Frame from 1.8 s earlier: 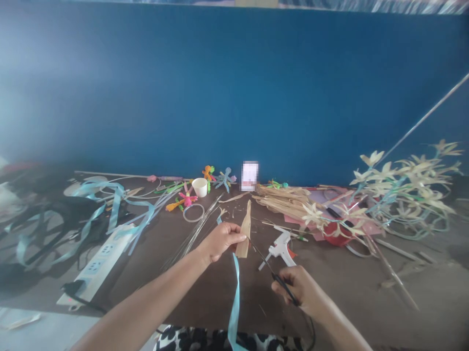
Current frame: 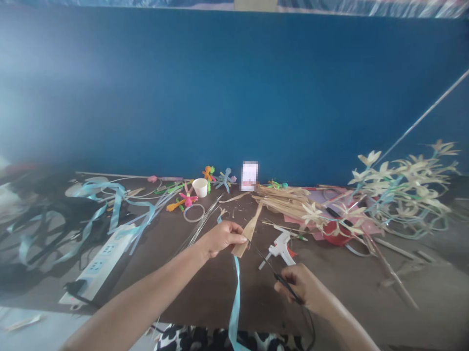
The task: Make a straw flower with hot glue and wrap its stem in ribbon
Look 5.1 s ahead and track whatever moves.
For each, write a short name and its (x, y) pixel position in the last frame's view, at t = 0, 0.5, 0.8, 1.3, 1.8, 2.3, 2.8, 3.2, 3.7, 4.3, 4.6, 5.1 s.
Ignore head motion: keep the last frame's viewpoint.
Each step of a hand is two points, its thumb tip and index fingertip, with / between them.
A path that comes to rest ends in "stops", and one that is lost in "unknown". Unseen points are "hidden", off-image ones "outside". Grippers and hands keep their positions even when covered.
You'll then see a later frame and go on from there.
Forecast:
black-handled scissors: (277, 275) (278, 276) (277, 277) (278, 270) (274, 270) (272, 272) (274, 272) (273, 273) (273, 272) (271, 271) (270, 271) (266, 270)
tapered straw husk strip: (248, 231) (253, 231) (260, 236) (259, 229) (257, 229) (258, 240) (259, 243) (259, 243) (259, 243) (260, 244) (261, 242) (258, 249)
left hand: (247, 240)/(246, 240) (248, 238)/(248, 241) (250, 239)/(250, 243) (245, 229)/(246, 222) (240, 224)/(237, 225) (242, 225)/(241, 228) (244, 226)/(242, 229) (244, 226)/(242, 229) (245, 227)/(243, 231) (241, 226)/(243, 230) (243, 227)/(241, 232) (243, 230)/(243, 234)
right hand: (273, 285)/(287, 295) (272, 286)/(285, 296) (275, 287)/(288, 299) (273, 275)/(285, 290) (268, 275)/(281, 288) (267, 278)/(281, 291) (269, 280)/(282, 292) (268, 280)/(281, 292) (268, 279)/(278, 292) (266, 278)/(276, 291) (266, 276)/(270, 290) (266, 280)/(269, 293)

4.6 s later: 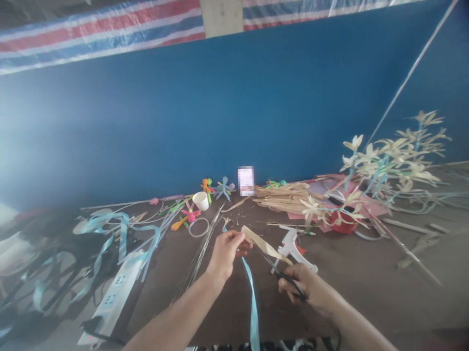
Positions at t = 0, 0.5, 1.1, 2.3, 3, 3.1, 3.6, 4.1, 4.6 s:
black-handled scissors: (281, 274) (277, 274) (275, 270) (273, 271) (274, 270) stops
tapered straw husk strip: (266, 247) (264, 254) (263, 250) (257, 250) (259, 253) (260, 254) stops
left hand: (245, 234)/(246, 240) (246, 238)/(247, 242) (248, 238)/(250, 242) (250, 246)/(249, 249) (252, 248)/(251, 250) (253, 248)/(251, 249) (253, 249)/(252, 250) (254, 242)/(253, 246) (253, 244)/(251, 246)
right hand: (277, 280)/(284, 294) (278, 284)/(284, 297) (275, 280)/(282, 292) (270, 277)/(277, 289) (272, 276)/(280, 288) (274, 275)/(281, 288) (272, 273)/(280, 285) stops

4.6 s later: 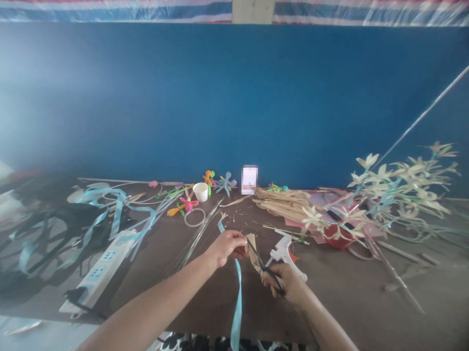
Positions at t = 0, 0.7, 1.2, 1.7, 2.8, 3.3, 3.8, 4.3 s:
black-handled scissors: (265, 268) (265, 268) (265, 268) (268, 265) (273, 270) (275, 267) (267, 252) (269, 241)
small cut straw petal: hidden hidden hidden hidden (246, 243) (247, 239) (254, 253) (255, 246)
left hand: (249, 243)/(246, 244) (249, 243)/(247, 245) (249, 243)/(247, 244) (248, 244)/(247, 245) (244, 248)/(246, 247) (248, 242)/(248, 246) (255, 256)/(255, 261) (242, 238)/(248, 243)
right hand: (261, 272)/(266, 286) (261, 272)/(266, 286) (262, 273)/(268, 287) (266, 270)/(269, 284) (272, 278)/(278, 291) (271, 274)/(279, 287) (255, 257)/(259, 257) (257, 244)/(258, 250)

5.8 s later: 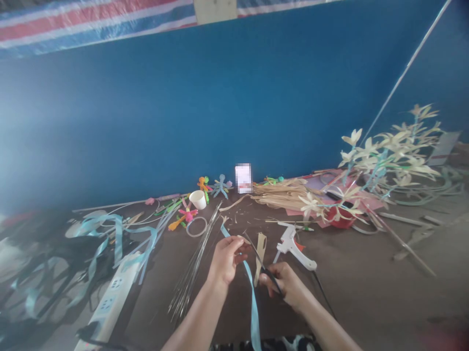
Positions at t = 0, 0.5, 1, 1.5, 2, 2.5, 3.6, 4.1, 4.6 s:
black-handled scissors: (265, 268) (267, 267) (271, 261) (273, 260) (273, 260) (274, 260) (273, 261) stops
tapered straw husk strip: (259, 257) (259, 257) (259, 257) (265, 264) (280, 283) stops
right hand: (260, 277)/(267, 290) (263, 275)/(271, 287) (268, 269)/(278, 280) (269, 268)/(283, 279) (268, 268)/(282, 275) (269, 267)/(286, 275) (266, 268)/(282, 279) (265, 263)/(272, 276) (266, 262)/(271, 276)

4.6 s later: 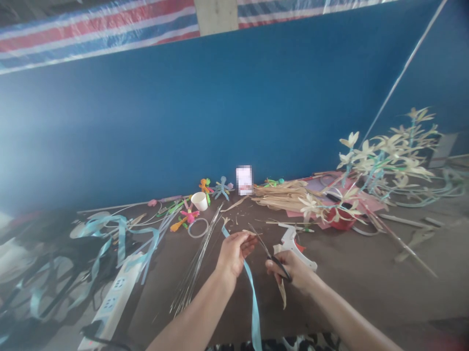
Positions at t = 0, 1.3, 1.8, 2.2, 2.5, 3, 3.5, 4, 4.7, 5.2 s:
black-handled scissors: (272, 257) (273, 255) (278, 258) (278, 260) (279, 260) (280, 262) (279, 262) (280, 263) (275, 247) (272, 246)
small cut straw petal: (251, 234) (248, 234) (250, 240) (248, 240) (249, 240) (249, 241) (248, 240) (248, 241) (262, 251) (260, 256)
left hand: (249, 234)/(250, 234) (248, 235)/(249, 237) (251, 239)/(254, 243) (249, 242)/(251, 246) (248, 242)/(250, 246) (248, 243)/(250, 246) (246, 243)/(246, 242) (246, 240)/(247, 241) (258, 251)/(260, 252) (254, 254)/(255, 254)
right hand: (267, 262)/(271, 276) (269, 261)/(275, 272) (273, 266)/(290, 270) (274, 270)/(292, 275) (275, 272)/(296, 276) (276, 273)/(296, 279) (275, 273)/(292, 278) (276, 273)/(292, 280) (267, 257)/(270, 258) (266, 257)/(269, 262)

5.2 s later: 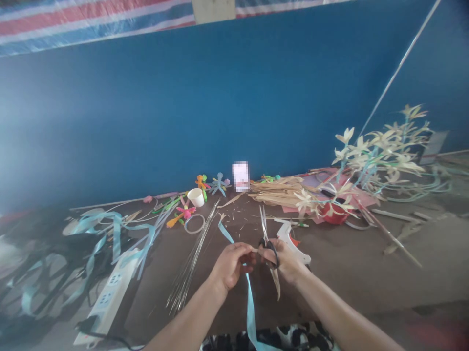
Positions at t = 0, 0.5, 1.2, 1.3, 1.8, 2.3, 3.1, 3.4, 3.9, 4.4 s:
black-handled scissors: (267, 241) (267, 246) (281, 253) (276, 254) (278, 250) (277, 243) (285, 234) (280, 240) (276, 262) (276, 277)
tapered straw husk strip: (275, 276) (275, 276) (275, 276) (268, 256) (264, 242) (260, 225) (250, 222) (231, 223) (222, 223) (217, 223)
small cut straw petal: (255, 251) (257, 258) (250, 225) (251, 226) (245, 225) (245, 225) (245, 225) hidden hidden hidden
left hand: (250, 248)/(250, 249) (253, 257)/(253, 261) (247, 225)/(248, 225) (248, 225)/(249, 226) (242, 219)/(240, 210) (262, 238)/(262, 239) (253, 245)/(254, 244) (259, 241)/(261, 246) (246, 238)/(250, 241) (245, 240)/(247, 241)
right hand: (261, 252)/(264, 256) (262, 257)/(264, 261) (280, 266)/(283, 263) (276, 266)/(279, 262) (272, 262)/(274, 256) (266, 252)/(272, 245) (274, 231)/(278, 228) (268, 240)/(271, 237) (267, 273)/(266, 266) (271, 286)/(273, 291)

